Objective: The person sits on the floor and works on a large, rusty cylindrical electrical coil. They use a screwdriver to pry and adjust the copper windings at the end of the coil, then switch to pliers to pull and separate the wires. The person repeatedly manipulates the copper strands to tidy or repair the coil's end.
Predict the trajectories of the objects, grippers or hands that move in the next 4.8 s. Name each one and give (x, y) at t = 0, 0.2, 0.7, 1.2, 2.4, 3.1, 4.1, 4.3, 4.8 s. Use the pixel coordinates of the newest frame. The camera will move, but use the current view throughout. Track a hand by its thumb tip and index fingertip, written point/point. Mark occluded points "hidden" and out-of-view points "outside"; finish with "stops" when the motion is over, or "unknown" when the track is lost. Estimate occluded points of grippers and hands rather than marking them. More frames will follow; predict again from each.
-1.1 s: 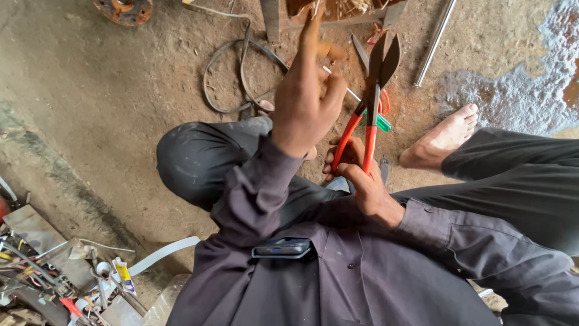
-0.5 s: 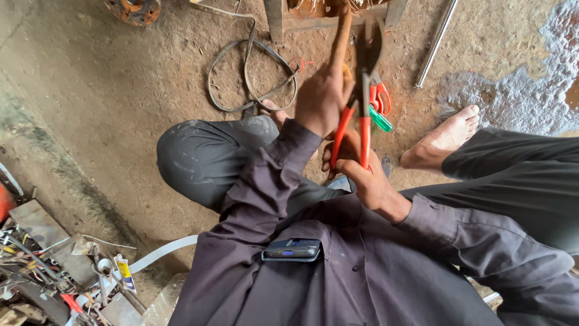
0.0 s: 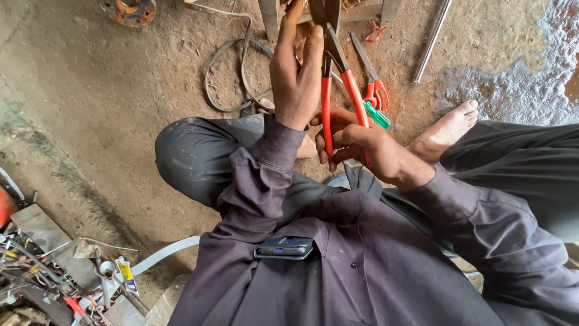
red-handled metal snips: (336, 69) (340, 70) (346, 62) (340, 61) (342, 49) (343, 72) (335, 62) (331, 60) (336, 49)
left hand: (317, 34)/outside (323, 38)/(304, 1) (329, 39)/(307, 3) (336, 45)/(318, 9) (343, 31)/outside (326, 47)/(318, 14) (335, 47)/(309, 7) (332, 47)/(310, 9) (354, 56)/(337, 23)
right hand: (343, 139)/(314, 124) (352, 136)/(322, 124) (356, 125)/(319, 126) (335, 112)/(310, 103) (327, 106)/(312, 100) (343, 127)/(328, 119) (328, 118)/(311, 105) (322, 113)/(309, 100) (329, 100)/(323, 88)

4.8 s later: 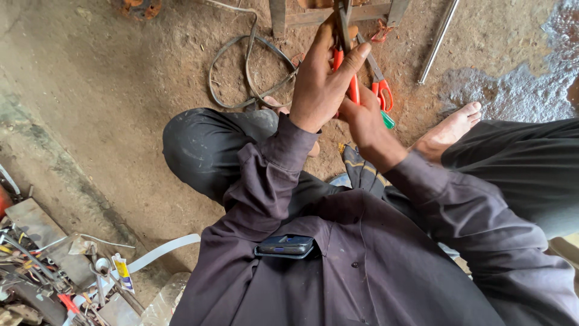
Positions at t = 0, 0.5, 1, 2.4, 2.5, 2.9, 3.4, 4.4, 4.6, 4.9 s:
red-handled metal snips: (344, 45) (345, 49) (358, 56) (358, 49) (359, 44) (357, 44) (361, 39) (358, 56) stops
left hand: (364, 51)/(346, 19) (347, 29)/outside (335, 27)/outside outside outside (312, 5)/outside (347, 13)/(352, 1) (341, 9)/outside stops
right hand: (336, 97)/(329, 85) (336, 96)/(322, 85) (343, 95)/(331, 95) (348, 85)/(348, 72) (349, 83)/(350, 69) (348, 85)/(346, 70) (350, 80)/(347, 74) (348, 101)/(344, 84) stops

